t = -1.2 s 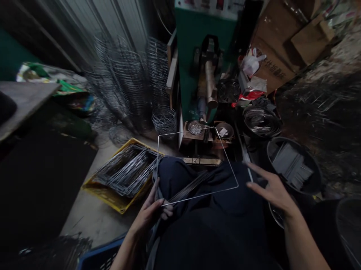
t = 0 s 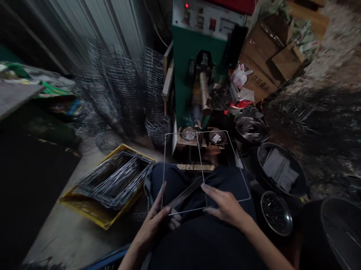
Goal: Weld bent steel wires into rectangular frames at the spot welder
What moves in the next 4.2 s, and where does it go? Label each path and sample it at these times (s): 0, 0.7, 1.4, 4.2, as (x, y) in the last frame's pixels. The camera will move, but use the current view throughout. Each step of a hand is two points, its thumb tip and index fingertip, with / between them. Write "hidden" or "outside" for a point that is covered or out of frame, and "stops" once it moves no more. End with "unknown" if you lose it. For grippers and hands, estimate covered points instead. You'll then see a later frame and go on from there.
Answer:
left hand: (172, 205)/(161, 189) (175, 204)/(164, 186) (176, 202)/(169, 183) unknown
right hand: (208, 211)/(201, 185) (213, 209)/(206, 184) (212, 205)/(207, 180) (265, 198)/(266, 200)

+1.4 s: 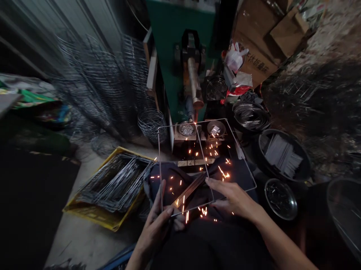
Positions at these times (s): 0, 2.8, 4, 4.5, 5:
rectangular steel wire frame: (203, 164) hidden (206, 145) (200, 139) (196, 139)
short straight steel rod: (204, 160) hidden (211, 151) (197, 146) (194, 146)
right hand: (214, 205)/(206, 181) (269, 187)/(270, 189) (279, 193)/(277, 192) (281, 196)/(280, 196) (275, 191)/(274, 193)

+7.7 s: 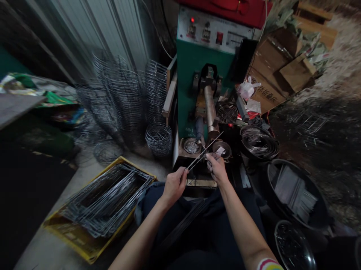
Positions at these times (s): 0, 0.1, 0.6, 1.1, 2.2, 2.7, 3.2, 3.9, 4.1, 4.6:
rectangular steel wire frame: (204, 153) (204, 153) (203, 150) (208, 147) hidden (106, 201) hidden hidden hidden hidden
short straight steel rod: (196, 163) (196, 162) (196, 160) (201, 155) hidden hidden hidden hidden hidden hidden
rectangular steel wire frame: hidden hidden hidden hidden hidden hidden (172, 222) (211, 182) (261, 180) (211, 212)
small metal piece: (206, 154) (205, 154) (205, 150) (210, 147) hidden hidden hidden hidden hidden hidden
left hand: (187, 171)/(188, 175) (187, 170)/(188, 174) (188, 169)/(189, 173) (194, 161)/(194, 166) unknown
right hand: (206, 154)/(207, 158) (206, 153)/(207, 157) (206, 152)/(206, 155) (211, 147)/(211, 152) (202, 207)/(202, 207) (205, 208)/(203, 207) (259, 183)/(258, 181) (275, 186)/(280, 190) (272, 182)/(274, 184) unknown

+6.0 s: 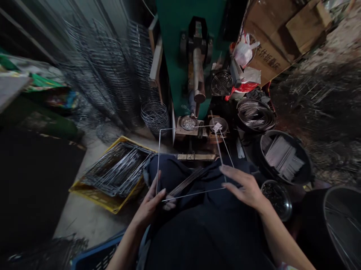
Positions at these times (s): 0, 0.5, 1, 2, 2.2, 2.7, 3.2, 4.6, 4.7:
rectangular steel wire frame: (195, 160) (193, 158) (194, 159) (196, 158) (196, 158) (198, 156) (204, 155) (199, 158) (200, 159)
short straight steel rod: (220, 154) (201, 155) (210, 155) (198, 153) (198, 154) (200, 155) (202, 154) (199, 157) (200, 157)
left hand: (168, 191)/(158, 176) (168, 188)/(157, 174) (169, 188)/(159, 174) (170, 189)/(163, 173) (169, 189)/(162, 173) (172, 187)/(165, 172) (179, 184)/(170, 169) (170, 191)/(162, 174) (170, 192)/(162, 175)
right hand: (226, 184)/(222, 170) (207, 189)/(201, 175) (211, 183)/(206, 172) (202, 187)/(196, 174) (202, 187)/(195, 175) (203, 185)/(197, 173) (204, 184)/(199, 172) (205, 197)/(197, 184) (206, 198)/(198, 185)

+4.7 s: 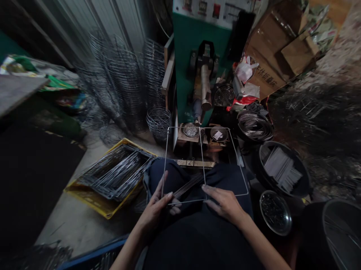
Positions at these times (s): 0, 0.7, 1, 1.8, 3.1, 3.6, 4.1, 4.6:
rectangular steel wire frame: (203, 163) (206, 163) (205, 162) (205, 162) (204, 149) (198, 106) (193, 106) (191, 105)
short straight steel rod: (202, 161) (206, 162) (205, 162) (205, 161) (204, 149) (197, 106) (192, 105) (190, 104)
left hand: (174, 192)/(165, 177) (175, 195)/(166, 179) (174, 194)/(164, 178) (173, 194)/(162, 178) (178, 180)/(169, 163) (176, 124)/(168, 115) (173, 125)/(164, 117) (174, 125)/(164, 119)
right hand: (207, 202)/(201, 188) (211, 203)/(204, 191) (211, 202)/(204, 190) (211, 203)/(204, 191) (208, 184)/(203, 174) (207, 127)/(208, 120) (205, 125)/(206, 120) (207, 122)/(210, 117)

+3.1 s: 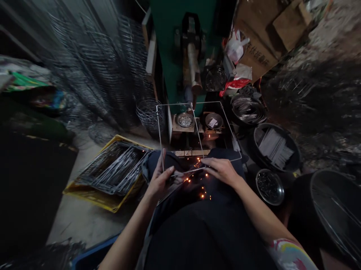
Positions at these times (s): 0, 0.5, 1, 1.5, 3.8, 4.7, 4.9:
rectangular steel wire frame: (197, 135) (188, 92) (182, 91) (180, 91) (204, 126) (192, 120) (191, 118)
short straight steel rod: (198, 135) (186, 92) (181, 91) (179, 90) (206, 136) (185, 131) (185, 129)
left hand: (174, 168)/(164, 153) (166, 113)/(158, 105) (163, 113)/(153, 106) (165, 114)/(154, 109) (192, 133)/(191, 136) (179, 133)/(180, 137) (178, 132)/(180, 136)
right hand: (205, 168)/(199, 160) (199, 113)/(200, 106) (197, 111)/(198, 106) (199, 108)/(202, 103) (271, 163)/(268, 164) (194, 119)/(196, 124) (193, 118)/(195, 122)

